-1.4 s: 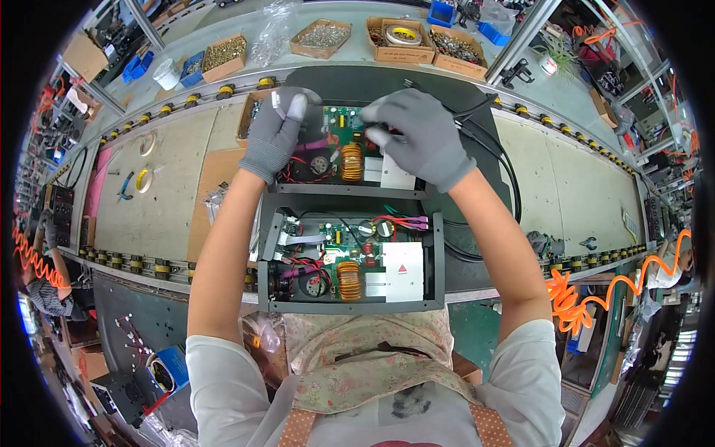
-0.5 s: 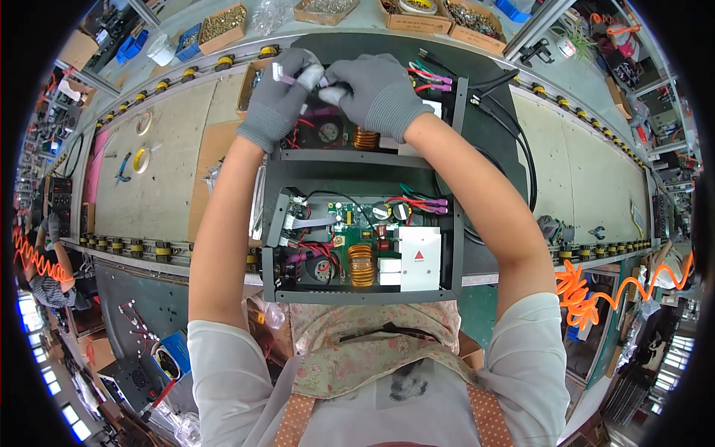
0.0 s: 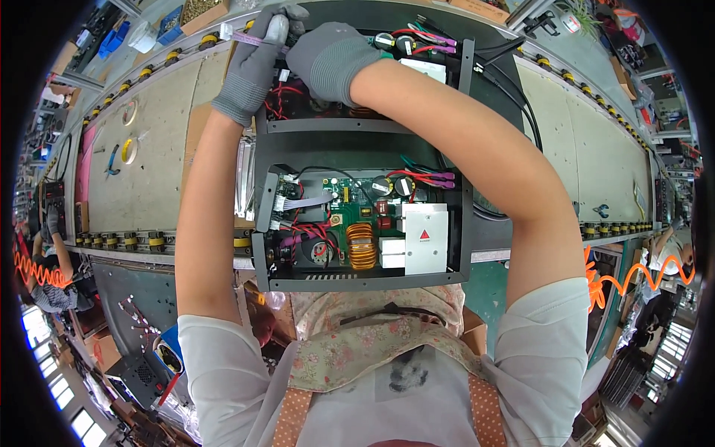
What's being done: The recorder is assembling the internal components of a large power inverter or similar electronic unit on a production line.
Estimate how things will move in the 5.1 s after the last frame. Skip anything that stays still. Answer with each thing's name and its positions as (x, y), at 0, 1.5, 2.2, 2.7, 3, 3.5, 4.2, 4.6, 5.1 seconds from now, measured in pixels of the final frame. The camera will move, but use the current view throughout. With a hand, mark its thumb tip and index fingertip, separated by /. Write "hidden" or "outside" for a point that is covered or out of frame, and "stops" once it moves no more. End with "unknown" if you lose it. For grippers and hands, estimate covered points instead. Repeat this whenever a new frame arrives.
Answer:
ribbon cable with white connectors: (255, 40) (264, 39) (290, 46) (260, 39) (260, 39) (275, 33) (269, 30) (272, 24) (273, 25)
left hand: (287, 24)/(297, 10) (294, 21)/(307, 24) (270, 40)/(281, 27) (284, 18)/(310, 16) (298, 24)/(314, 23) (308, 32)/(315, 26) (292, 23)/(314, 23) (295, 20)/(319, 20) (286, 18)/(313, 19)
right hand: (317, 80)/(315, 66) (326, 78)/(332, 61) (325, 61)/(334, 54) (313, 106)/(313, 98) (324, 59)/(320, 61) (341, 37)/(342, 29) (315, 78)/(317, 68) (321, 73)/(326, 67) (321, 69)/(319, 63)

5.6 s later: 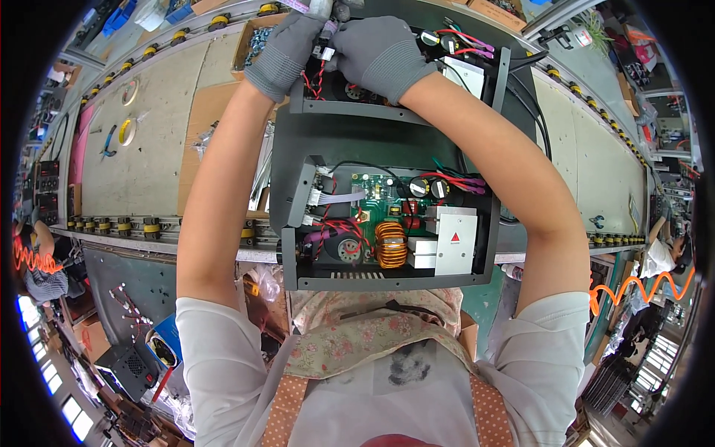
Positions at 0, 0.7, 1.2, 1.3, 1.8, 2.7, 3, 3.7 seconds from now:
ribbon cable with white connectors: (304, 8) (294, 16) (297, 18) (300, 16) (346, 38) (332, 19) (319, 26) (292, 19)
left hand: (322, 0)/(341, 12) (313, 2)/(337, 14) (315, 3)/(342, 16) (333, 5)/(352, 14) (353, 54)/(346, 33) (348, 39)/(349, 32) (341, 42)/(343, 29) (313, 19)/(335, 0)
right hand: (341, 59)/(343, 50) (332, 95)/(335, 81) (354, 61)/(371, 48) (352, 56)/(372, 47) (344, 63)/(365, 57) (353, 48)/(369, 46) (345, 59)/(363, 56) (347, 44)/(359, 37)

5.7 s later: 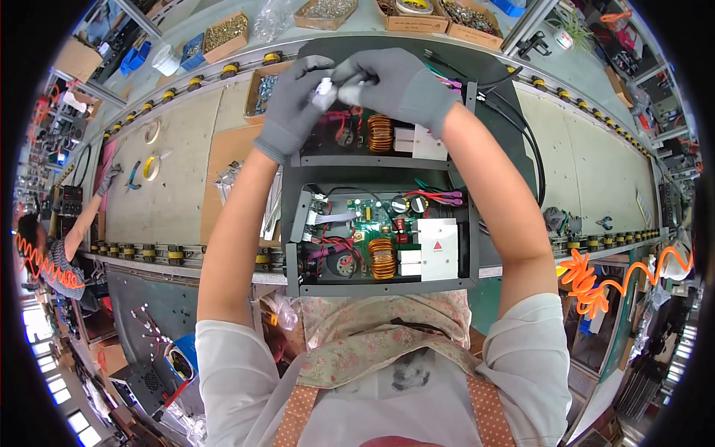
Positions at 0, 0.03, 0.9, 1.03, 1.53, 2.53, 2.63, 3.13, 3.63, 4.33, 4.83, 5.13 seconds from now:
ribbon cable with white connectors: (322, 89) (318, 83) (290, 72) (290, 70) (288, 72) (289, 76) (288, 77) (290, 74) (310, 85) (339, 87) stops
left hand: (323, 87)/(331, 66) (326, 87)/(335, 72) (291, 68)/(330, 62) (290, 67)/(329, 59) (296, 70)/(327, 61) (297, 80)/(325, 63) (296, 79)/(326, 62) (295, 73)/(327, 67) (327, 94)/(333, 80) (336, 96)/(329, 58) (331, 95)/(316, 53) (331, 95)/(318, 53)
right hand: (339, 88)/(343, 79) (344, 93)/(346, 83) (325, 117)/(325, 102) (324, 120)/(321, 104) (326, 110)/(326, 106) (318, 116)/(325, 113) (317, 115)/(325, 113) (307, 114)/(321, 110) (313, 62)/(316, 52) (377, 77)/(363, 75) (365, 77)/(352, 79) (361, 76)/(348, 79)

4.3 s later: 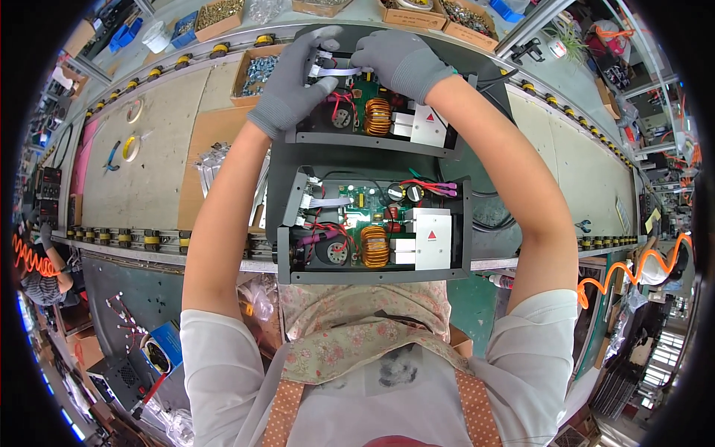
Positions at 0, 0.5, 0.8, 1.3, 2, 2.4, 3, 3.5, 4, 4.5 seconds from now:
left hand: (336, 80)/(334, 41) (329, 79)/(319, 35) (330, 79)/(321, 36) (330, 77)/(317, 34) (333, 76)/(327, 32) (336, 79)/(333, 35) stops
right hand: (377, 66)/(364, 62) (365, 64)/(350, 66) (360, 64)/(346, 65) (365, 64)/(350, 65) (368, 69)/(362, 67) (368, 60)/(353, 62) (371, 66)/(362, 65) (375, 67)/(363, 63) (374, 60)/(363, 58) (362, 69)/(366, 57)

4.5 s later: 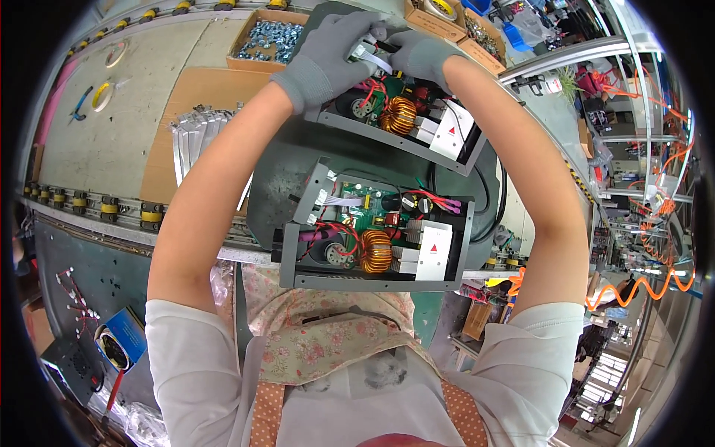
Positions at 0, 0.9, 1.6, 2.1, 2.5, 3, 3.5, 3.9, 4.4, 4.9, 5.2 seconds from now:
open black inverter chassis: (402, 106) (400, 79) (407, 110) (420, 114) (416, 107) (411, 105) (412, 107) (408, 106) (406, 105) stops
ribbon cable with white connectors: (377, 60) (360, 67) stops
thin black wire: (456, 115) hidden hidden (461, 86) (407, 60) (384, 53) (382, 49) (372, 48) (360, 53) stops
left hand: (365, 63)/(381, 19) (362, 45)/(377, 27) (359, 68)/(379, 35) (364, 53)/(376, 36) (358, 39)/(371, 40) (367, 62)/(362, 53) (367, 57)/(363, 50) (358, 46)/(356, 48) (345, 37)/(348, 28) (346, 42)/(350, 34) (347, 42)/(351, 35)
right hand: (384, 61)/(386, 50) (406, 113)/(415, 95) (439, 95)/(443, 87) (449, 85)/(433, 79) (406, 59)/(397, 44) (385, 43)/(380, 34) (386, 50)/(383, 39) (375, 59)/(373, 43) (371, 55)/(367, 51) (366, 54)/(356, 50) (372, 57)/(366, 52)

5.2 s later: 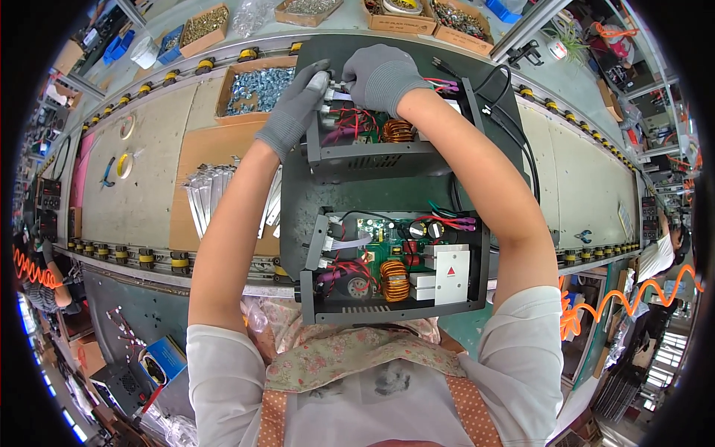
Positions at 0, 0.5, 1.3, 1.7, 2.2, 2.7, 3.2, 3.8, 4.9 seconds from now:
open black inverter chassis: (394, 266) (394, 266) (394, 266) (394, 266) (394, 266) (394, 266) (394, 266) (394, 266) (469, 254)
dark green work pallet: (406, 190) (406, 190) (406, 190) (406, 190) (406, 190) (406, 190) (406, 190) (406, 190) (445, 185)
left hand: (324, 75)/(330, 65) (324, 74)/(331, 63) (324, 73)/(332, 65) (327, 74)/(333, 65) (328, 76)/(333, 67) (328, 75)/(331, 69) (325, 75)/(330, 70) (311, 82)/(313, 77) (296, 220)/(293, 211)
right hand: (357, 81)/(351, 77) (355, 78)/(347, 74) (350, 82)/(346, 76) (351, 73)/(351, 69) (352, 83)/(353, 79) (358, 82)/(351, 81) (353, 84)/(345, 80) (344, 81)/(340, 72) (540, 221)/(546, 201)

